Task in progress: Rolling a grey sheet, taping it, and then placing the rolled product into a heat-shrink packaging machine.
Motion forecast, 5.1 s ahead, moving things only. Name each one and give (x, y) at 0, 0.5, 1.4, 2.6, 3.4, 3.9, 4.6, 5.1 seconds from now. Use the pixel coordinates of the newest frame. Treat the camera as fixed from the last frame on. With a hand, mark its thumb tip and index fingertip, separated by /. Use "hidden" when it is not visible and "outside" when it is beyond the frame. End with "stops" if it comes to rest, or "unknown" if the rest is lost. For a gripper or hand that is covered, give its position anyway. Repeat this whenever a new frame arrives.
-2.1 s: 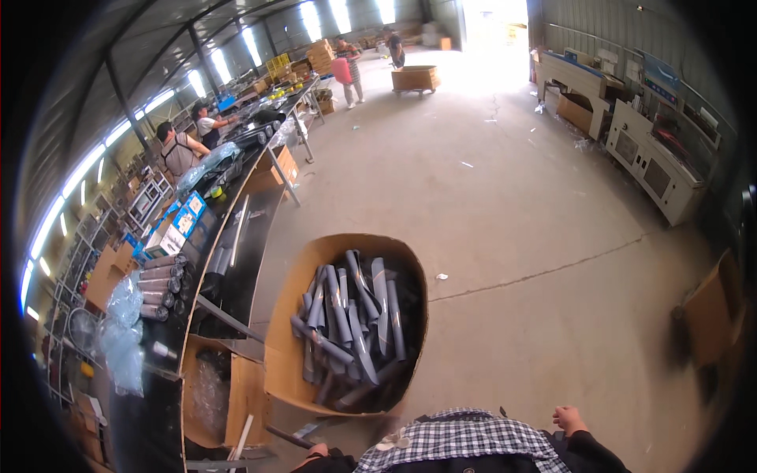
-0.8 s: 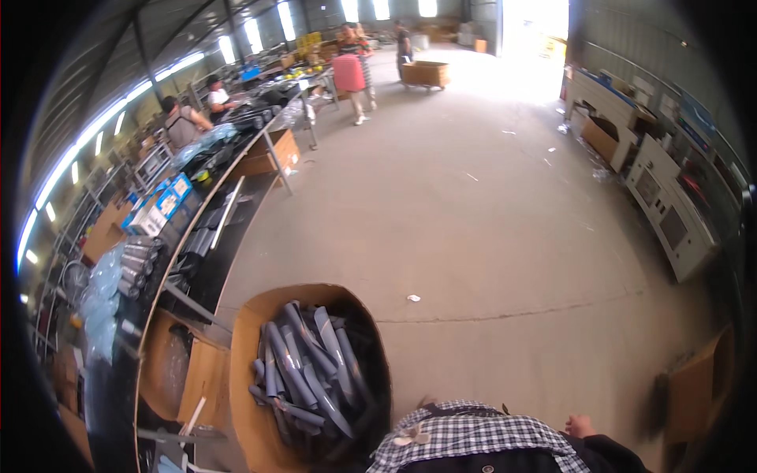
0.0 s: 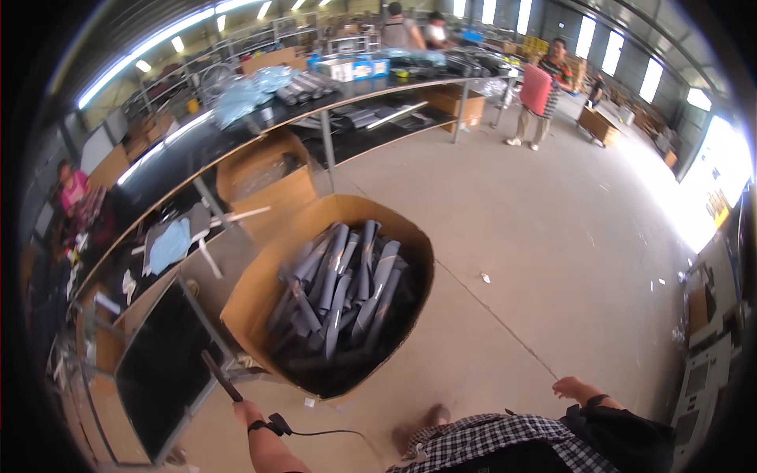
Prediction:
cart with cardboard box of grey rolls: (334, 296) (317, 322) (319, 400) outside outside outside outside outside
left hand: (238, 401)/(239, 404) (255, 445)/(251, 448) outside outside outside outside outside (647, 431)/(644, 431)
right hand: (555, 393)/(553, 394) (526, 384)/(525, 384) (553, 360)/(553, 363) (533, 397)/(533, 398) (531, 408)/(529, 405) (528, 390)/(521, 392) outside outside

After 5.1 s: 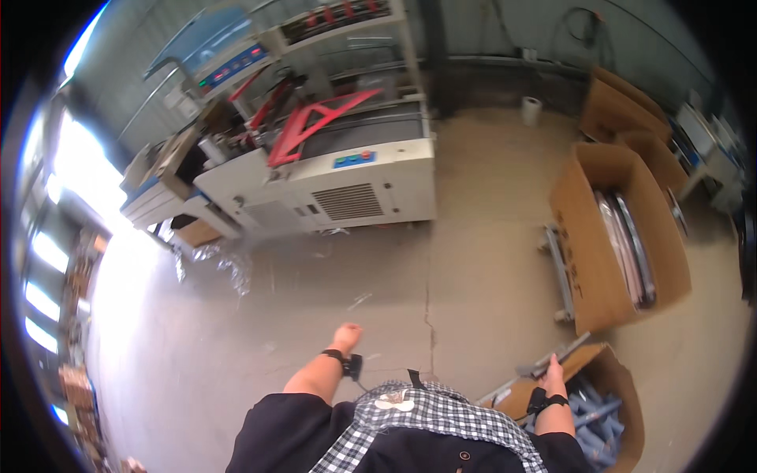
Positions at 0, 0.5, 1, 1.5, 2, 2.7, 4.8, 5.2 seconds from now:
cart with cardboard box of grey rolls: (591, 420) (587, 407) (582, 393) (576, 379) (578, 368) (602, 351) hidden hidden
left hand: (363, 331)/(363, 331) (330, 384)/(335, 387) (334, 351)/(337, 359) (317, 285)/(316, 291) (341, 247)/(341, 253) (445, 187)/(449, 191) outside unknown
right hand: (556, 354)/(546, 353) (563, 348)/(556, 358) (547, 329)/(546, 341) (524, 321)/(517, 340) (513, 292)/(510, 311) (540, 325)/(528, 333) (274, 467)/(278, 462) (226, 459)/(228, 453)

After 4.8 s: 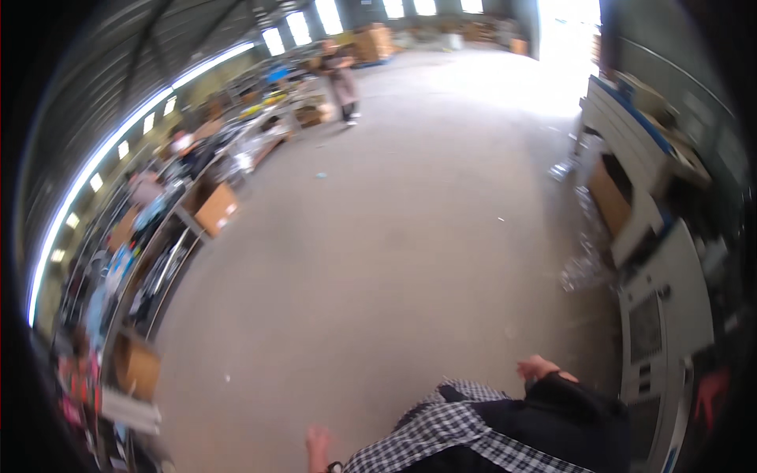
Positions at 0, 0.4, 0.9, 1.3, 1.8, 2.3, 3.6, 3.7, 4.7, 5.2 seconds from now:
left hand: (323, 430)/(317, 424) (300, 330)/(279, 305) (251, 212)/(245, 196) (255, 184)/(260, 190) (300, 295)/(305, 294) outside (569, 365)/(565, 360) (553, 357)/(550, 352) (538, 358)/(534, 355) (591, 358)/(584, 359)
right hand: (515, 368)/(518, 373) (519, 308)/(523, 308) (505, 242)/(513, 236) outside outside outside outside unknown

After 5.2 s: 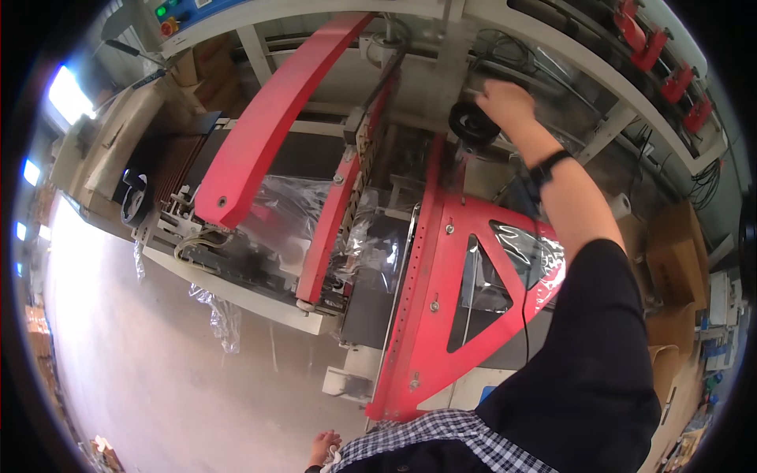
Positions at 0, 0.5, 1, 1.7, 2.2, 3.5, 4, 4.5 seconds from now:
black adjustment handwheel: (474, 122) (467, 120) (484, 124) (464, 127) (466, 118) (460, 115) (452, 107) (475, 126)
left hand: (329, 431)/(330, 431) (330, 428)/(331, 428) (345, 423)/(344, 423) (332, 430)/(333, 429) (334, 427)/(335, 427) (328, 433)/(331, 430) (336, 429)/(338, 429) (342, 421)/(345, 423)
right hand: (480, 95)/(490, 94) (461, 92)/(471, 87) (475, 96)/(483, 93) (451, 99)/(465, 97) (480, 110)/(488, 109) (445, 93)/(456, 91) (465, 109)/(475, 105) (463, 101)/(475, 100)

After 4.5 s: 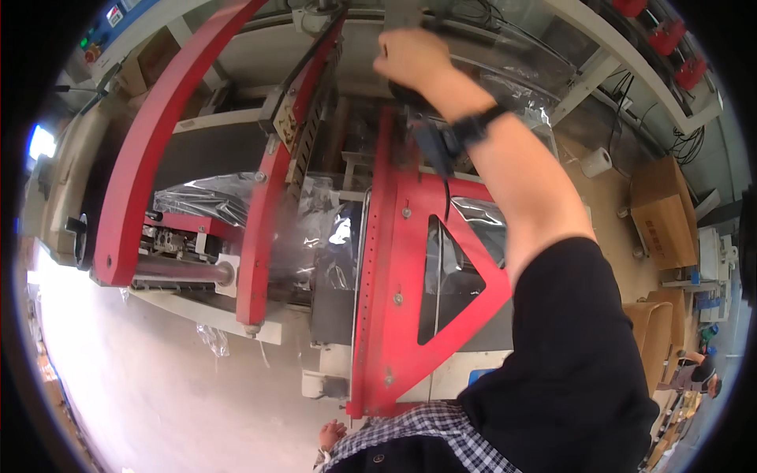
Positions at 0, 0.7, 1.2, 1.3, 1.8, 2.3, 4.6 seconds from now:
black adjustment handwheel: (415, 88) (402, 82) (406, 85) (396, 79) (412, 77) (396, 83) (383, 54)
left hand: (336, 418)/(338, 418) (329, 427)/(331, 424) (324, 427)/(326, 423) (325, 424)/(328, 423) (329, 421)/(331, 420) (323, 422)/(326, 422) (368, 368)/(387, 366)
right hand: (398, 59)/(414, 56) (393, 78)/(404, 71) (376, 57)/(389, 53) (379, 71)/(393, 65) (402, 54)/(418, 51) (387, 76)/(402, 70) (502, 372)/(474, 377)

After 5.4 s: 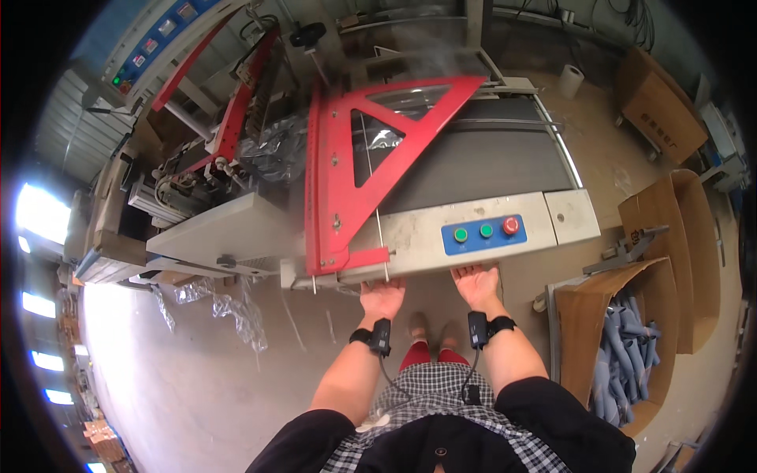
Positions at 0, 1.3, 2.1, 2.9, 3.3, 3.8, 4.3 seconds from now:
sliding infeed conveyor with red triangular plate: (432, 177) (428, 196) (488, 209) stops
left hand: (360, 282)/(382, 265) (361, 282)/(377, 269) (363, 287)/(380, 282) (283, 365)/(289, 365) (158, 290)/(166, 276) (96, 169)/(104, 157) (103, 117)/(108, 118)
right hand: (497, 261)/(469, 252) (494, 255)/(478, 246) (510, 256)/(493, 269) (486, 254)/(503, 272) (533, 289)/(535, 291) (530, 263)/(527, 272) (423, 365)/(417, 370)

